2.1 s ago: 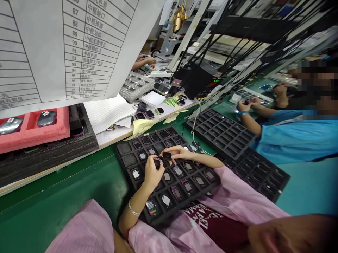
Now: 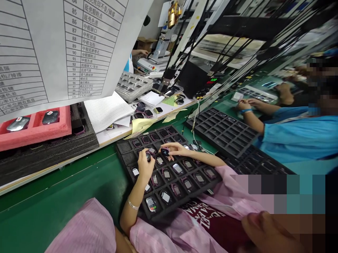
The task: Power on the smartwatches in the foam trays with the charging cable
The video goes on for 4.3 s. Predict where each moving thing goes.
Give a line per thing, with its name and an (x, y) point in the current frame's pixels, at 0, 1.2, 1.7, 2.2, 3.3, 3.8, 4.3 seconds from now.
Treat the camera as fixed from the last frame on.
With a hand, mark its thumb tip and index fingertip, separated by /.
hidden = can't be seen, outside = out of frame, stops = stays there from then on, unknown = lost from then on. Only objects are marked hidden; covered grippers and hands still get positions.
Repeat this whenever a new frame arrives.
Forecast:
dark smartwatch body: (148, 157) (151, 159) (159, 164) stops
dark smartwatch body: (165, 152) (170, 151) (171, 154) (169, 155) hidden (173, 158) (172, 158)
left hand: (150, 157)/(149, 149) (154, 160)/(152, 154) (162, 165)/(159, 159) (164, 166)/(162, 159) (163, 169)/(161, 159) (164, 169)/(161, 160) (166, 168)/(158, 156)
right hand: (170, 154)/(159, 147) (174, 152)/(165, 147) (175, 155)/(167, 151) (173, 156)/(165, 152) unknown

